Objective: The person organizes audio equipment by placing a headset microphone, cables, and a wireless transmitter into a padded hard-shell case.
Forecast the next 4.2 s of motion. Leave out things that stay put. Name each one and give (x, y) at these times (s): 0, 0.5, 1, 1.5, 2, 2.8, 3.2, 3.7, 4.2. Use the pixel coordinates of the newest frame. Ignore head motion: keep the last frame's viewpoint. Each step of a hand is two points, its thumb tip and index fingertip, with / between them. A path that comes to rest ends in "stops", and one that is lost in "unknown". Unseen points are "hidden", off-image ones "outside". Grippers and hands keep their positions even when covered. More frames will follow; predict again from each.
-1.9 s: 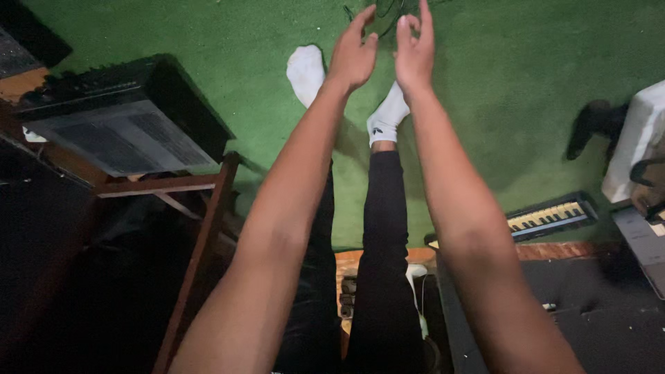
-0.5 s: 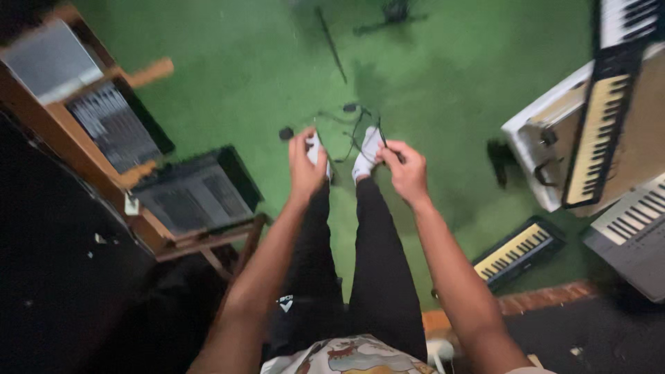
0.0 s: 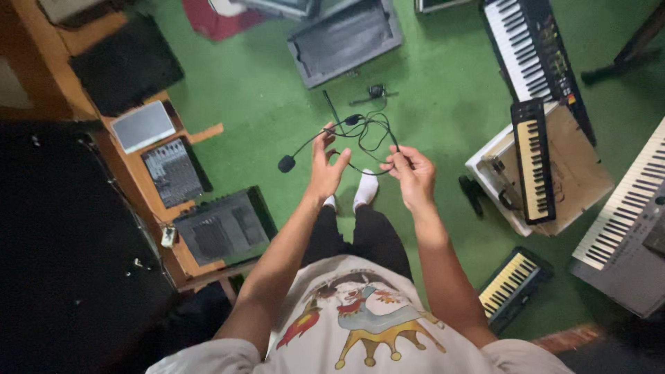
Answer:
black headset microphone with cable: (359, 135) (376, 174) (376, 180) (383, 174) (384, 168) (361, 175) (357, 168) (381, 179) (365, 175)
left hand: (348, 151)/(330, 124) (347, 170)/(364, 163) (347, 170)/(362, 155) (401, 202)/(386, 161) (402, 191)/(398, 166) (344, 165)/(350, 186) (331, 162)/(338, 187) (377, 178)/(385, 179) (366, 171)/(367, 169)
right hand: (397, 154)/(392, 147) (417, 187)/(418, 176) (411, 201)/(403, 194) (399, 211)/(395, 203) (387, 212)/(407, 190) (432, 159)/(422, 150) (397, 180)/(394, 183) (401, 193)/(392, 190) (392, 206)/(383, 200)

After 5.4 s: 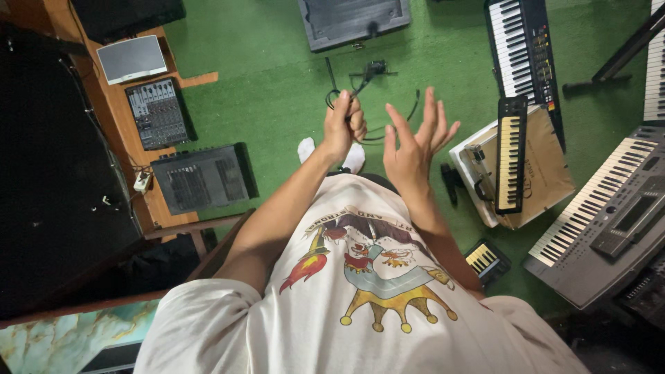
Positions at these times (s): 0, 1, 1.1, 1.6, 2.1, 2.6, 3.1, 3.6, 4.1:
black headset microphone with cable: (359, 99) (365, 102) (366, 101) (375, 104) (377, 103) (373, 103) (383, 104) (377, 98) (377, 101)
left hand: (341, 91)/(348, 115) (335, 93)/(354, 116) (335, 95)/(355, 117) (362, 103)/(372, 123) (393, 117)/(382, 108) (384, 118)/(372, 120) (383, 132)/(381, 113) (379, 134)/(369, 91) (378, 138)/(373, 95)
right hand: (389, 128)/(387, 109) (396, 117)/(394, 100) (394, 120)/(392, 100) (397, 120)/(396, 113) (391, 120)/(401, 106) (409, 110)/(443, 86) (372, 136)/(383, 109) (376, 131)/(378, 124) (374, 133)/(380, 127)

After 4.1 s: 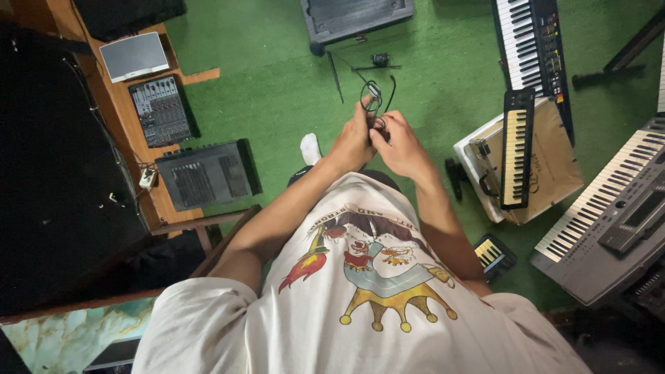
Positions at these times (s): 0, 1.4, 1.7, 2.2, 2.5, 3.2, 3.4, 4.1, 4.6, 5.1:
black headset microphone with cable: (375, 100) (404, 100) (407, 101) (414, 112) (413, 115) (338, 144) (311, 192) (269, 370) outside outside
left hand: (376, 137)/(371, 94) (389, 136)/(385, 116) (389, 142)/(392, 128) (386, 154)/(399, 148) (391, 159)/(402, 151) (343, 176)/(311, 163) (306, 215)/(278, 214) outside outside outside
right hand: (373, 133)/(378, 126) (407, 113)/(401, 112) (408, 118)/(406, 113) (425, 113)/(409, 120) (419, 114)/(411, 131) (347, 142)/(345, 154) (311, 192)/(317, 199) (276, 355)/(274, 354) outside outside

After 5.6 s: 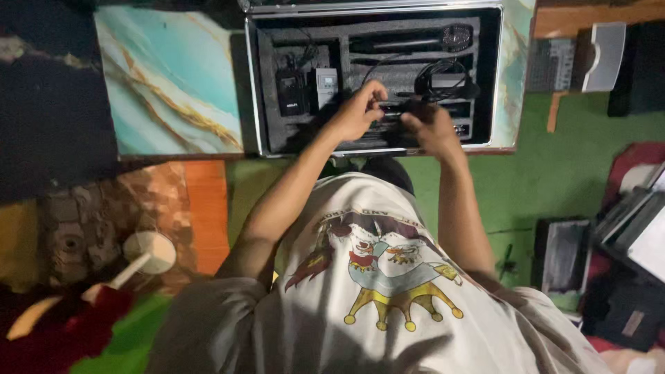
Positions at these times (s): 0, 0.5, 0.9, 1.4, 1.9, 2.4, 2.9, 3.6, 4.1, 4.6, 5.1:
black headset microphone with cable: (405, 100) (416, 80) (416, 73) (417, 69) (394, 65) (384, 68) (382, 68) (381, 70) (381, 68) (382, 73) (388, 72)
left hand: (379, 116)/(381, 100) (378, 83)/(393, 72) (381, 88)/(389, 69) (386, 82)/(390, 49) (372, 75)/(383, 69) (365, 77)/(369, 50) (363, 80)/(369, 60) (359, 79)/(368, 59) (360, 82)/(365, 58) (362, 77)/(365, 62) (377, 103)/(373, 71)
right hand: (403, 118)/(409, 107) (437, 81)/(431, 79) (440, 78)/(442, 70) (448, 67)/(448, 60) (406, 59)/(396, 52) (398, 70)/(396, 57) (395, 66)/(391, 48) (391, 59)/(397, 63) (392, 63)/(393, 58) (397, 70)/(396, 63) (393, 100)/(406, 67)

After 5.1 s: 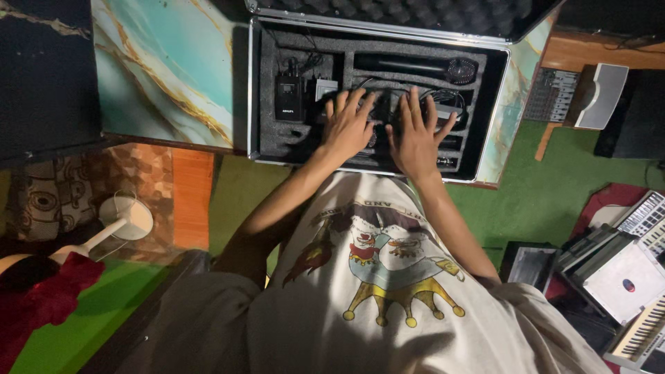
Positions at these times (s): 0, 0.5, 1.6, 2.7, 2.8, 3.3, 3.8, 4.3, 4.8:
left hand: (372, 125)/(372, 94) (363, 120)/(363, 96) (370, 112)/(374, 84) (360, 110)/(367, 92) (358, 118)/(365, 98) (372, 140)/(376, 123) (378, 160)/(390, 140) (418, 229)/(439, 217) (453, 342)/(471, 337)
right hand: (388, 126)/(405, 96) (421, 126)/(430, 106) (401, 91)/(402, 87) (409, 109)/(410, 81) (411, 116)/(415, 83) (390, 134)/(387, 123) (389, 159)/(395, 147) (425, 234)/(440, 226) (454, 343)/(467, 343)

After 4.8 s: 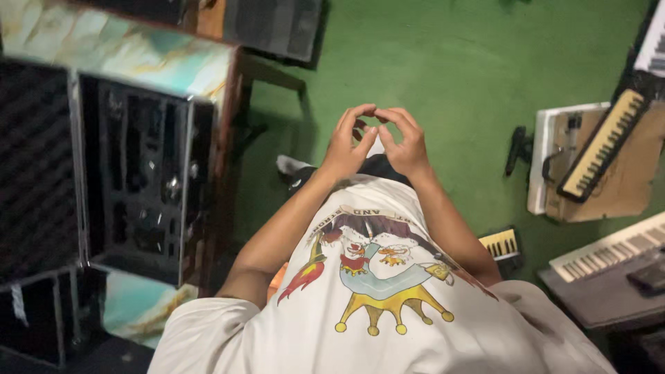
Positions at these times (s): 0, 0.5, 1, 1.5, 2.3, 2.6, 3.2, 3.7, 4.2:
left hand: (376, 131)/(373, 106) (455, 124)/(465, 104) (541, 41)/(555, 29) outside outside outside unknown
right hand: (380, 129)/(380, 112) (471, 125)/(475, 114) (548, 45)/(556, 32) outside outside outside unknown

